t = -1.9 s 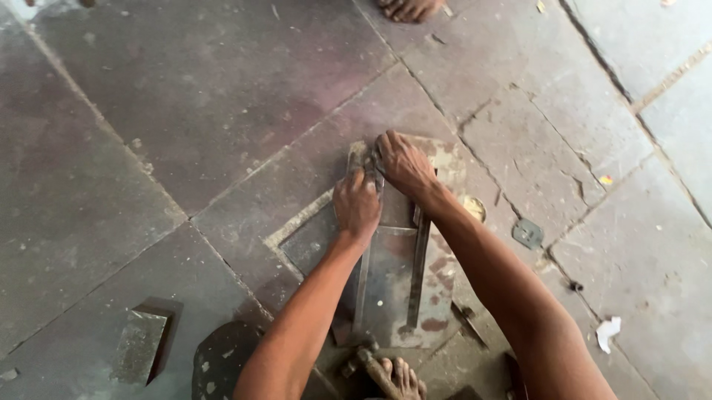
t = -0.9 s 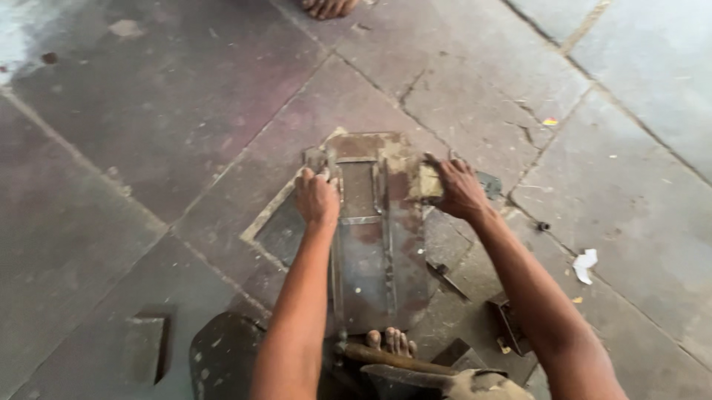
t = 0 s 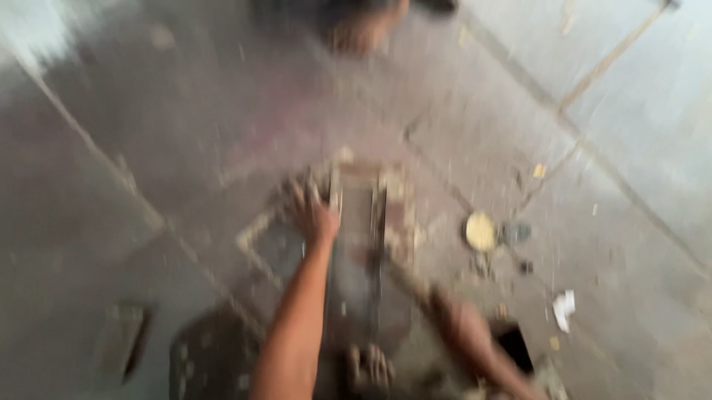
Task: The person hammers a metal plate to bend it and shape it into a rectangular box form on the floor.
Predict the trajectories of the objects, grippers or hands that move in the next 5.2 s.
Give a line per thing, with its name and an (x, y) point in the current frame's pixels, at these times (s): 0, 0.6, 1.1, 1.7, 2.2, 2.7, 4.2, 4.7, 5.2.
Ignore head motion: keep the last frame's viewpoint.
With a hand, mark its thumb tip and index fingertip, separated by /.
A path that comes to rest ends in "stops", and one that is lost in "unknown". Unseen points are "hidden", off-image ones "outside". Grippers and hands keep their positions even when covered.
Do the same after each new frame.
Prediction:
rusty metal plate with rectangular cutout: (362, 256) (359, 250) (356, 247) (359, 254) (357, 250) (356, 271) (222, 186) stops
wooden-handled hammer: (417, 291) (374, 156) (417, 130) (442, 105) (404, 168) (395, 251) (469, 287) stops
narrow steel block: (122, 342) (122, 342) (122, 342) (122, 342) (122, 342) (122, 342) (122, 342) (155, 310) (147, 302)
wide steel block: (438, 383) (438, 383) (438, 383) (438, 383) hidden hidden hidden (379, 261) (375, 267)
left hand: (343, 194)/(307, 174) (330, 193)/(297, 176) (325, 194)/(294, 179) (331, 200)/(301, 182) (329, 196)/(298, 179) (335, 222)/(303, 200) (184, 277)/(175, 271) (177, 313)/(123, 298) (172, 310)/(124, 299)
right hand: (429, 290)/(434, 259) (387, 189)/(389, 173) (397, 193)/(402, 185) (433, 161)/(443, 160) (404, 206)/(416, 206) (402, 284)/(410, 275) outside/(390, 359) (368, 286)/(369, 246) (368, 298)/(369, 256)

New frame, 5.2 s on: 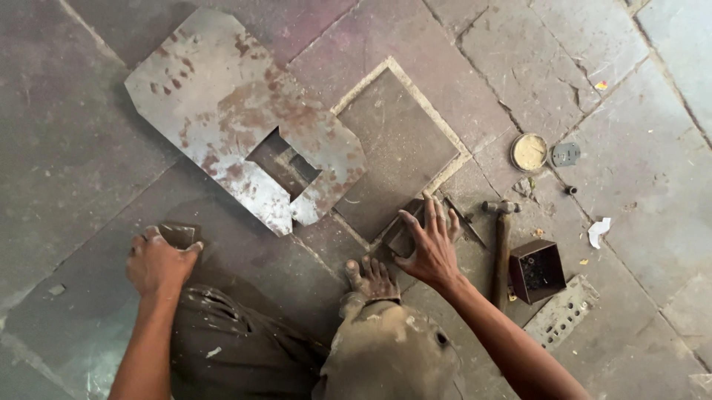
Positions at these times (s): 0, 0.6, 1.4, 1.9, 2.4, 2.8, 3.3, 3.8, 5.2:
rusty metal plate with rectangular cutout: (239, 113) (239, 113) (239, 113) (237, 122) (315, 76) (392, 116) (400, 99) (384, 113) (358, 117)
wooden-handled hammer: (502, 253) (502, 253) (502, 253) (502, 253) (502, 253) (502, 253) (490, 238) (488, 250) (439, 231)
narrow steel block: (176, 239) (155, 229) (341, 210) hidden hidden hidden hidden hidden hidden
wide steel block: (407, 230) (410, 172) (398, 156) (391, 162) (364, 180) hidden hidden hidden hidden
left hand: (200, 248)/(153, 234) (183, 238)/(133, 230) (336, 196)/(329, 187) (236, 176)/(232, 192) (283, 160)/(265, 188) (394, 152)/(371, 154) (406, 137)/(375, 130) (389, 150)/(361, 137) (368, 135)/(354, 160)
right hand: (395, 258)/(402, 216) (396, 207)/(410, 180) (367, 228)/(382, 169) (397, 175)/(415, 128) (495, 176)/(471, 155) (460, 181)/(450, 174) (477, 235)/(508, 221) (488, 259)/(501, 232) (443, 252)/(452, 217)

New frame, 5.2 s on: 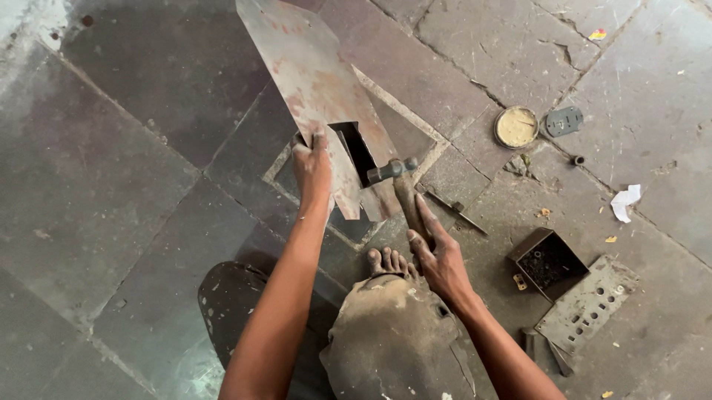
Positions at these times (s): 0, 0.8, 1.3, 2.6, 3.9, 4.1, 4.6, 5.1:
rusty metal plate with rectangular cutout: (323, 106) (320, 96) (333, 94) (345, 83) (353, 91) (349, 84) (334, 88) (322, 103)
wooden-handled hammer: (412, 211) (414, 204) (443, 180) (476, 124) (454, 162) (428, 186) (446, 189) (430, 205)
left hand: (321, 125)/(323, 151) (323, 132)/(309, 151) (321, 134)/(308, 146) (324, 136)/(323, 148) (331, 136)/(316, 144) (331, 123)/(316, 128) (315, 129)/(301, 143) (311, 147)/(311, 170)
right hand: (409, 235)/(421, 196) (427, 216)/(426, 191) (430, 213)/(440, 172) (458, 171)/(485, 126) (433, 194)/(453, 157) (423, 210)/(424, 179) (447, 214)/(475, 177) (422, 223)/(450, 182)

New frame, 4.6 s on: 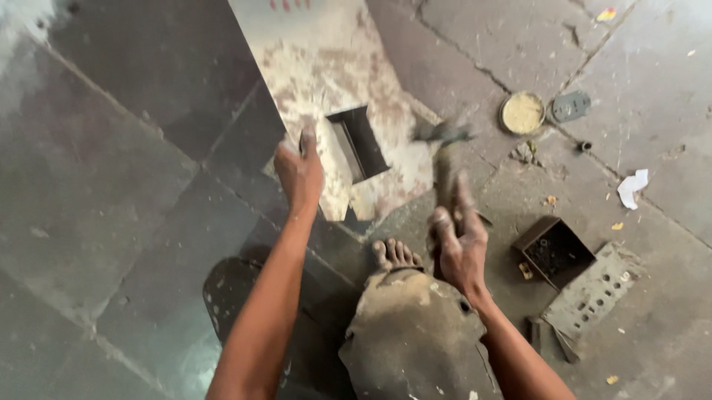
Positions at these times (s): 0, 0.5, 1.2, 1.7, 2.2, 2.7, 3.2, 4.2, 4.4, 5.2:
rusty metal plate with rectangular cutout: (328, 91) (318, 106) (354, 107) (364, 100) (365, 91) (360, 91) (356, 96) (347, 89) (349, 107) (455, 166)
wooden-handled hammer: (444, 187) (436, 199) (458, 187) (455, 187) (404, 204) (437, 190) (427, 178) (398, 201) (455, 217) hidden
left hand: (310, 133)/(297, 147) (307, 151)/(308, 173) (333, 151)/(328, 149) (339, 138)/(324, 131) (343, 118)/(324, 119) (342, 122)/(321, 123) (339, 132)/(319, 135) (325, 130)/(316, 134) (325, 143)/(312, 144) (232, 61)/(224, 49)
right hand: (445, 213)/(472, 175) (420, 222)/(447, 181) (433, 184)/(450, 178) (431, 186)/(450, 183) (404, 215)/(423, 177) (426, 199)/(440, 163) (419, 173)/(426, 149) (416, 210)/(424, 176) (443, 237)/(459, 201) (538, 172)/(545, 172)

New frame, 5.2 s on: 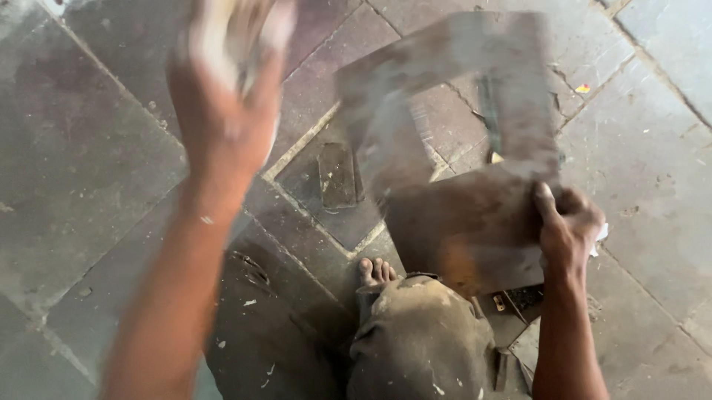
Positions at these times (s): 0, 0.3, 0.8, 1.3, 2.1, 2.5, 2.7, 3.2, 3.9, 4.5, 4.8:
rusty metal plate with rectangular cutout: (456, 178) (420, 188) (360, 194) (372, 182) (372, 178) (376, 176) (369, 180) (367, 180) (364, 194) stops
wooden-handled hammer: hidden hidden (468, 257) (466, 247) (447, 189) (463, 180) (431, 191) (412, 180) (416, 166) (422, 183) (432, 191)
narrow steel block: (245, 33) (312, 165) stops
left hand: (294, 55)/(281, 44) (317, 175)/(299, 169) (322, 157)/(310, 168) (345, 146)/(325, 150) (349, 146)/(316, 134) (351, 145)/(320, 135) (352, 144)/(321, 134) (353, 149)/(324, 141) (344, 166)/(311, 158) (346, 157)/(305, 149) (344, 157)/(300, 151)
right hand: (530, 189)/(536, 189) (479, 205)/(476, 204) (413, 201)/(418, 200) (462, 260)/(480, 252) (430, 215)/(448, 187) (411, 219)/(425, 190) (415, 206)/(427, 180) (414, 195)/(420, 170) (409, 176)/(414, 154) (419, 197)/(420, 175) (419, 215)/(426, 191)

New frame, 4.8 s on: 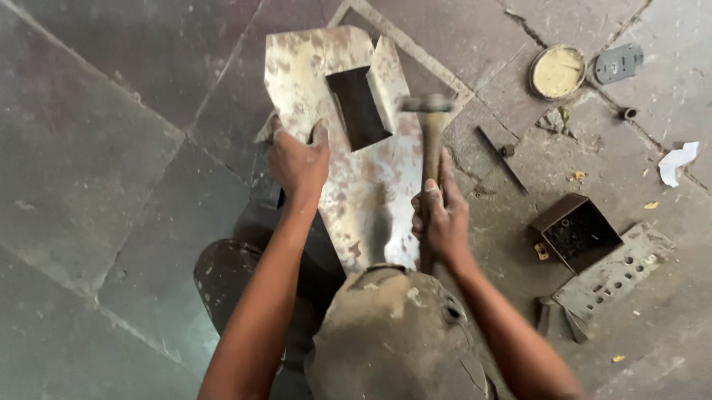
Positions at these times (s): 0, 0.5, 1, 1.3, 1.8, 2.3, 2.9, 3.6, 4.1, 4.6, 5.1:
rusty metal plate with rectangular cutout: (350, 161) (350, 159) (353, 166) (94, 46) outside outside (303, 41) (336, 49) (342, 54) (341, 64) (343, 55)
wooden-handled hammer: (431, 172) (415, 168) (485, 179) (488, 189) (488, 189) (488, 189) (488, 152) (425, 180) (462, 107) (399, 154) (370, 139)
wide steel block: hidden hidden hidden (322, 144) (307, 149) (255, 167) (221, 145) stops
left hand: (324, 124)/(270, 119) (322, 126)/(270, 120) (306, 122)/(276, 116) (100, 136)/(103, 161) (126, 49)/(124, 18) (225, 38)/(234, 18) (348, 135)/(301, 88) (353, 159)/(323, 89) (350, 156)/(330, 101) (340, 143)/(328, 96) (338, 132)/(335, 97)
right hand: (419, 193)/(430, 160) (409, 183)/(403, 166) (482, 183)/(490, 152) (387, 180)/(404, 128) (312, 169)/(303, 110) (303, 210)/(284, 168) (477, 174)/(504, 146) (434, 158)/(439, 142) (443, 149)/(441, 136) (430, 145)/(429, 145) (407, 130)/(416, 102)

